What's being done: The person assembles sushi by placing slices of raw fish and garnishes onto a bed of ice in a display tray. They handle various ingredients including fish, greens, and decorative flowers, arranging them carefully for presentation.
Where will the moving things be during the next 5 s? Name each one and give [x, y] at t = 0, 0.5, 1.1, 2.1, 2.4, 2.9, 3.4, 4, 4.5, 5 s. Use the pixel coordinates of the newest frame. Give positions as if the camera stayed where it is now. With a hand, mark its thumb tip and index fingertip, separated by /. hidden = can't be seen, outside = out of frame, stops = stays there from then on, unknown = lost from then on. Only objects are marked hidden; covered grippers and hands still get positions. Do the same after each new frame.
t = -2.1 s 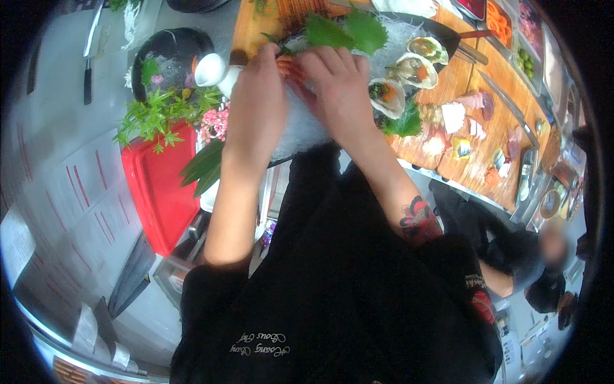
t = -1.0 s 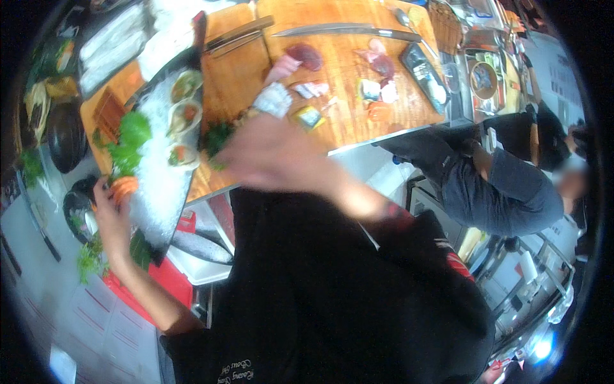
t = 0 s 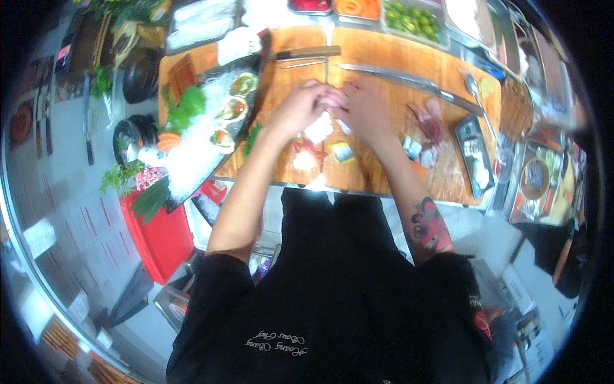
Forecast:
pale pink fish slices: [332, 99] [253, 105] [178, 121] [184, 120] stops
dark red tuna slices: [355, 93] [355, 93] [355, 93] [352, 92] [356, 93] [351, 96] [290, 100] [201, 103] [195, 100] [196, 96]
left hand: [324, 106]/[334, 94] [253, 111]/[256, 100] [166, 125]/[165, 115] [166, 120]/[169, 102] [292, 114]/[305, 95] [348, 97]/[349, 84] [265, 100]/[259, 86] [183, 109]/[181, 97] [177, 105]/[167, 77] [191, 103]/[188, 70]
right hand: [335, 107]/[342, 94] [271, 112]/[272, 93] [169, 129]/[166, 120] [347, 95]/[365, 93] [352, 100]/[369, 93] [351, 102]/[362, 83] [269, 108]/[278, 79] [192, 110]/[191, 92] [188, 106]/[185, 87] [192, 106]/[189, 86]

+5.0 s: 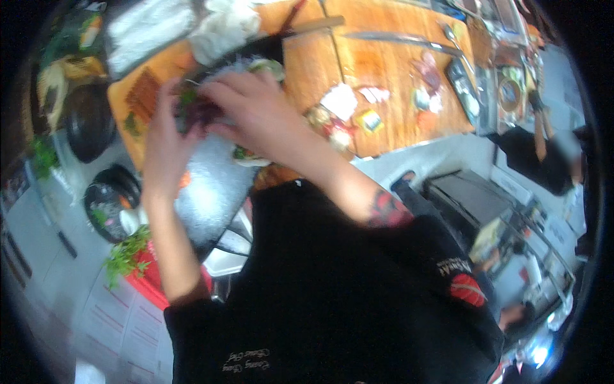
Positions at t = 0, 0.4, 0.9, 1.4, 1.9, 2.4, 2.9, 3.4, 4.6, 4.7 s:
bunch of shredded white daikon: hidden hidden outside outside outside [201, 222] [204, 210] [204, 208] [199, 217] [199, 217]
left hand: [202, 123]/[180, 78] [207, 169]/[150, 116] [388, 188]/[373, 161] [346, 239]/[331, 226] [255, 292]/[239, 289] [210, 249]/[189, 248] [198, 245]/[187, 239] [194, 248]/[183, 243] [192, 235]/[188, 234] [197, 236]/[190, 232]
right hand: [219, 126]/[208, 96] [462, 15]/[460, 8] outside outside outside [215, 233]/[187, 237] [214, 217]/[190, 216] [218, 202]/[199, 204] outside outside

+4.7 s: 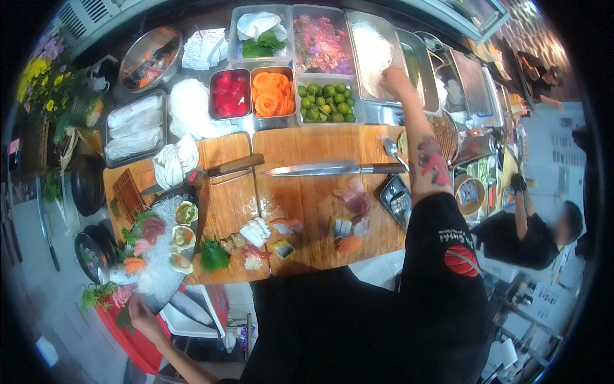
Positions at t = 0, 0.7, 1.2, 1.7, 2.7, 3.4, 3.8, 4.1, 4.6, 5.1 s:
bunch of shredded white daikon: [382, 82] [332, 94] [155, 279] [155, 268] stops
green shiso leaf: hidden hidden hidden hidden [214, 261] [221, 286] [142, 313] [138, 299] stops
left hand: [141, 303]/[137, 299] [156, 309]/[143, 302] [155, 295]/[136, 286] [153, 281]/[144, 273] [218, 318]/[205, 311] [203, 305]/[188, 292] [154, 333]/[143, 328] [149, 314]/[138, 309] [163, 322]/[158, 317] [212, 286]/[204, 271]
right hand: [380, 81]/[385, 73] [339, 109]/[332, 86] [154, 282]/[143, 277] [154, 272]/[142, 268] [293, 211]/[289, 201] [223, 295]/[224, 294] [146, 318]/[139, 312] [144, 307]/[135, 304] [213, 280]/[221, 280] [225, 277]/[229, 274]

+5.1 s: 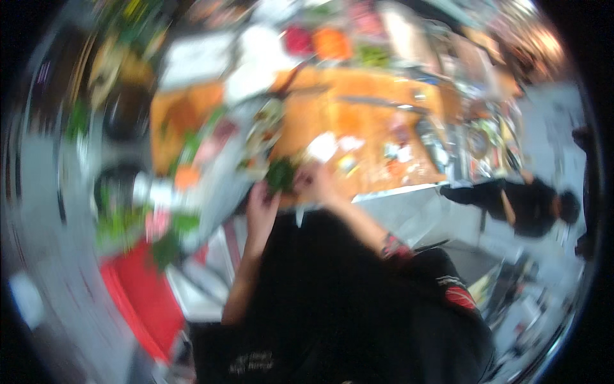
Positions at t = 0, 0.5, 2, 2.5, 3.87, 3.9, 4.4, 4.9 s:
green shiso leaf: [280, 175] [295, 181] [197, 197] stops
green shiso leaf: hidden hidden [275, 179] [283, 179] [207, 184] [206, 183] [208, 178] [215, 182]
green shiso leaf: hidden hidden hidden hidden [280, 128] [280, 128] [300, 112] [306, 116]
left hand: [281, 197]/[271, 183] [304, 207]/[299, 192] [206, 210]/[201, 200] [282, 198]/[268, 185] [217, 202]/[213, 192] [217, 201]/[213, 192] [216, 193]/[212, 183] [309, 154]/[303, 140]
right hand: [296, 185]/[299, 182] [319, 209]/[324, 201] [292, 174]/[296, 172] [301, 185]/[305, 181] [219, 184]/[213, 175] [219, 183]/[212, 174] [302, 129]/[301, 119] [310, 128]/[310, 123]

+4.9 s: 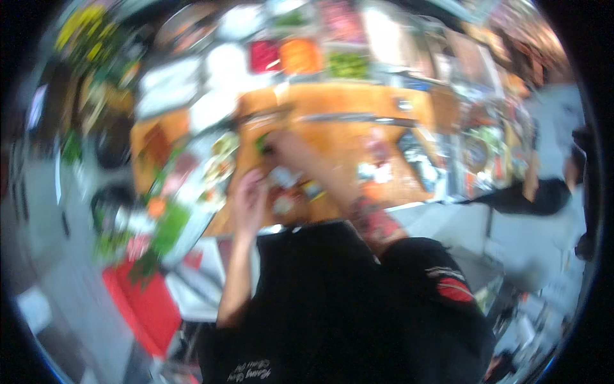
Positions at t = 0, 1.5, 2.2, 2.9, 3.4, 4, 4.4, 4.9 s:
green shiso leaf: [264, 145] [329, 163] [320, 137] [196, 273] [165, 217] [175, 197] [178, 196] [189, 194]
green shiso leaf: hidden [324, 142] [291, 136] [283, 138] stops
left hand: [262, 189]/[256, 174] [324, 172]/[321, 162] [284, 178]/[258, 163] [191, 262]/[186, 253] [164, 228]/[142, 211] [183, 218]/[181, 210] [183, 213]/[184, 203] [247, 218]/[245, 204]
right hand: [272, 154]/[273, 149] [336, 163]/[331, 159] [326, 140]/[334, 142] [201, 263]/[184, 250] [184, 216]/[181, 206] [190, 204]/[182, 191] [194, 202]/[186, 187] [330, 170]/[331, 154]

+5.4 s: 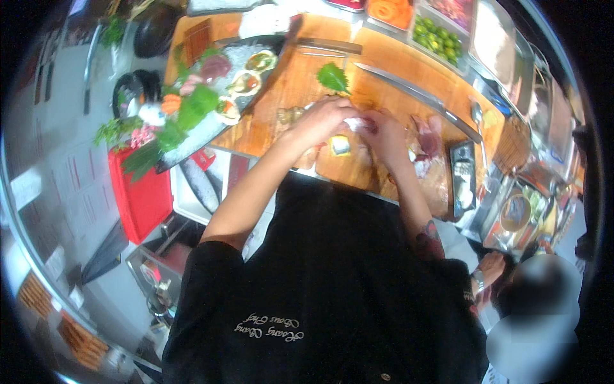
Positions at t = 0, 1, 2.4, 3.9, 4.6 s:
silvery salmon belly slices: [358, 124] [190, 107] [202, 95] [187, 95] [187, 95]
white octopus slices: [319, 114] [319, 114] [319, 114] [213, 120] [193, 113]
left hand: [342, 127]/[355, 116] [188, 114]/[187, 101] [198, 102]/[192, 94] [177, 131]/[174, 110] [173, 119]/[170, 108]
right hand: [359, 129]/[361, 115] [197, 106]/[192, 97] [218, 101]/[218, 89] [188, 128]/[182, 114] [184, 123]/[177, 110]

